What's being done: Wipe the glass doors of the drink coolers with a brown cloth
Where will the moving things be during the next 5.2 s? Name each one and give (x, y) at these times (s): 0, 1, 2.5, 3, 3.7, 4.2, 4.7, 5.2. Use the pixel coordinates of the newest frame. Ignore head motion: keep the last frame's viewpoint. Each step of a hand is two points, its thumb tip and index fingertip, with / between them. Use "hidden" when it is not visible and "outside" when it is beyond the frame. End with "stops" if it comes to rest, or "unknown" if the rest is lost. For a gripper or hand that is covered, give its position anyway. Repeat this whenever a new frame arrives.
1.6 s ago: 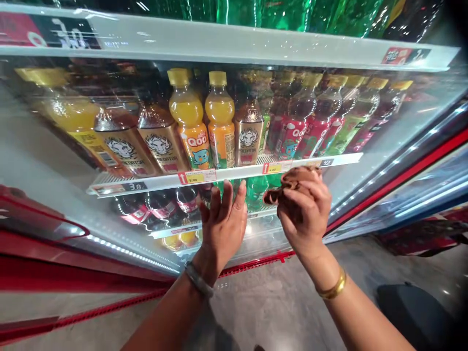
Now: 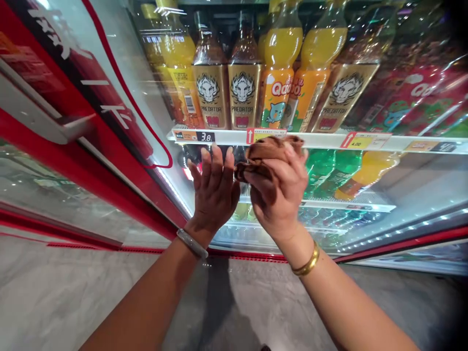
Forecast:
brown cloth: (267, 156) (236, 180) (317, 200) (349, 208) (458, 174) outside outside outside
left hand: (234, 182)/(229, 154) (219, 201)/(211, 184) (289, 207)/(302, 190) (318, 210)/(337, 193) (369, 196)/(412, 171) (447, 166)/outside outside unknown
right hand: (252, 184)/(246, 183) (230, 201)/(220, 201) (310, 216)/(304, 216) (340, 219)/(338, 217) (425, 196)/(433, 191) outside outside unknown

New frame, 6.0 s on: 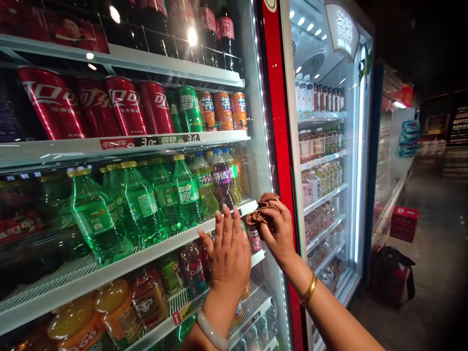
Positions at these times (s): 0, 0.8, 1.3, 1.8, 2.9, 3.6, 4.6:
brown cloth: (263, 210) (250, 186) (241, 184) (246, 178) (221, 195) (164, 226) (152, 212)
left hand: (242, 234)/(236, 211) (237, 209)/(233, 184) (226, 213)/(223, 188) (224, 213)/(220, 187) (175, 225)/(163, 196) (137, 241)/(107, 213) (113, 261)/(96, 230)
right hand: (263, 224)/(260, 216) (253, 199)/(251, 194) (243, 199)/(243, 193) (246, 193)/(246, 187) (212, 207)/(214, 199) (151, 256)/(149, 245) (144, 245)/(130, 239)

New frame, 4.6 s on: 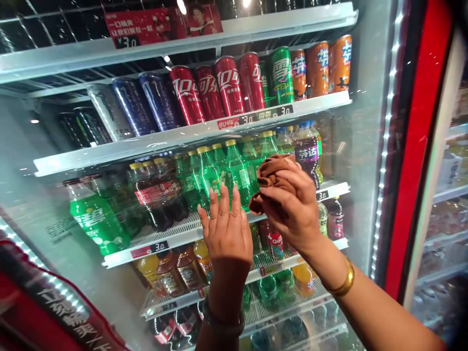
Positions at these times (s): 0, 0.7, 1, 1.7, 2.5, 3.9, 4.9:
brown cloth: (272, 179) (245, 211) (241, 202) (176, 235) (145, 229) (149, 256) (149, 260)
left hand: (239, 214)/(235, 189) (214, 226)/(207, 199) (199, 233)/(187, 209) (159, 256)/(150, 228) (164, 254)/(158, 235) (162, 266)/(153, 261) (162, 267)/(151, 261)
right hand: (264, 207)/(263, 200) (240, 233)/(232, 230) (232, 228)/(224, 225) (180, 264)/(162, 262) (154, 269)/(140, 242) (167, 249)/(154, 228) (172, 254)/(154, 236)

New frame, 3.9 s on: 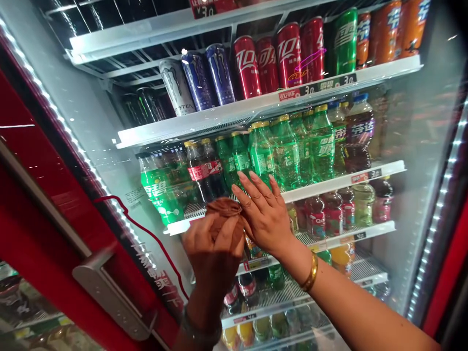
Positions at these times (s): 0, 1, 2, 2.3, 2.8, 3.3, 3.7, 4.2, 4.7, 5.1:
brown cloth: (224, 215) (228, 217) (196, 198) (204, 221) (193, 210) (184, 219) (158, 221) (196, 221) (179, 237) (178, 239)
left hand: (234, 226)/(232, 218) (238, 225)/(233, 216) (206, 210)/(196, 201) (205, 230)/(208, 222) (192, 220)/(189, 212) (190, 223)/(180, 216) (172, 220)/(152, 214) (202, 228)/(196, 221) (189, 234)/(175, 231) (189, 241)/(178, 240)
right hand: (240, 210)/(232, 187) (245, 214)/(233, 194) (244, 217)/(233, 201) (233, 212)/(225, 193) (210, 209)/(201, 188) (210, 212)/(201, 191) (211, 213)/(202, 193) (209, 217)/(202, 196) (209, 226)/(200, 205) (207, 234)/(198, 215)

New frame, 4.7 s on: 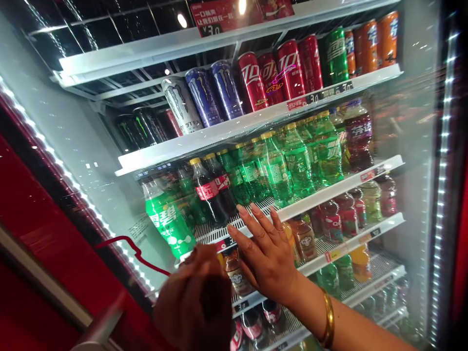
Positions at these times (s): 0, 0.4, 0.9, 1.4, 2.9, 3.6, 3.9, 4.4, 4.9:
brown cloth: (208, 271) (206, 275) (194, 300) (187, 322) (138, 281) (38, 265) outside outside outside
left hand: (218, 264)/(204, 265) (219, 273)/(209, 276) (212, 294)/(199, 300) (202, 307)/(193, 310) (127, 322)/(133, 284) outside outside outside outside
right hand: (241, 251)/(229, 228) (239, 260)/(227, 240) (243, 265)/(226, 248) (241, 281)/(226, 265) (143, 329)/(110, 327) (42, 328)/(6, 302) (15, 257)/outside outside outside

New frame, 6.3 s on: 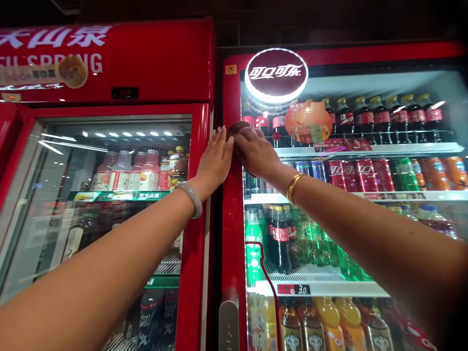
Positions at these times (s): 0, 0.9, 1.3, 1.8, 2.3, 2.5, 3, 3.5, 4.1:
brown cloth: (238, 135) (231, 156) (232, 187) (231, 222) (245, 257) (240, 304) outside outside outside
left hand: (233, 140)/(228, 129) (220, 163)/(217, 142) (223, 205)/(222, 177) (220, 229)/(220, 199) (229, 294)/(226, 254) (223, 321)/(224, 278) outside/(224, 340) outside outside
right hand: (238, 152)/(231, 141) (231, 172)/(224, 163) (229, 208)/(222, 197) (238, 243)/(225, 238) (248, 279)/(239, 269) (239, 331)/(233, 318) outside outside outside

